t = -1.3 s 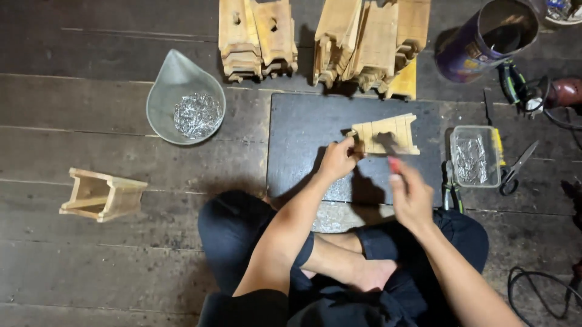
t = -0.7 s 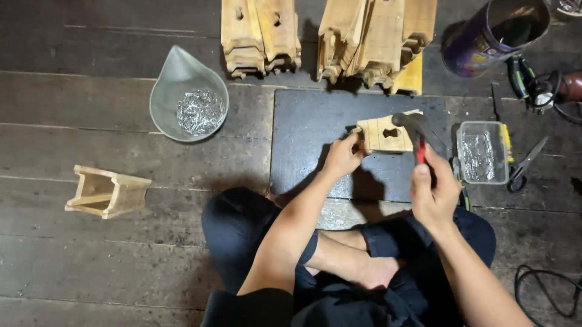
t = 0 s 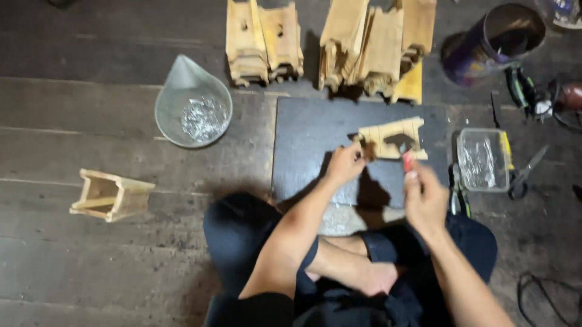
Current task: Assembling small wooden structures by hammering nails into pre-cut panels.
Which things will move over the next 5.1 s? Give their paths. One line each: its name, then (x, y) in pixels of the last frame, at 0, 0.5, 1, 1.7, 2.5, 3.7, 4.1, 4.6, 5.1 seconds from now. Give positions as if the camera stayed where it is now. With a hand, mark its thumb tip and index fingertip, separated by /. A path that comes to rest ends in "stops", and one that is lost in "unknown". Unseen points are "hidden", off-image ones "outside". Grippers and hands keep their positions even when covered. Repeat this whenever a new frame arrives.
claw hammer with red and black handle: (407, 162) (414, 166) (407, 179) (392, 207) stops
tapered wooden structure with keyhole panel: (391, 139) (389, 140) (391, 143) (374, 140) (366, 152) stops
left hand: (366, 160)/(362, 157) (366, 160)/(363, 154) (366, 158)/(361, 151) (405, 166)/(403, 153) (348, 181)/(352, 139) (349, 182)/(347, 133) stops
right hand: (414, 173)/(409, 164) (419, 181)/(415, 170) (417, 188)/(410, 180) unknown

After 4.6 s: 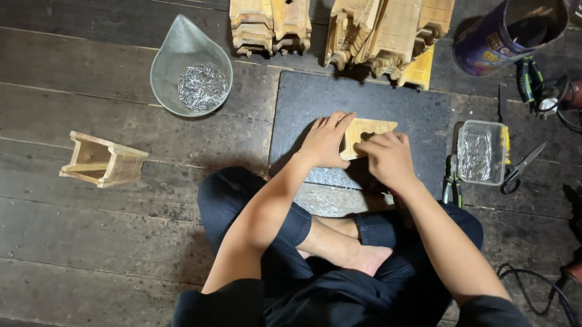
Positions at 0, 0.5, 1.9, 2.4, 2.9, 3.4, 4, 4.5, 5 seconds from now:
right hand: (368, 150)/(359, 148) (360, 150)/(360, 150) (362, 151)/(361, 137) (362, 152)/(352, 137) (347, 149)/(345, 142) (355, 156)/(352, 155) (364, 166)/(366, 114) (358, 160)/(358, 120) (361, 157)/(360, 125)

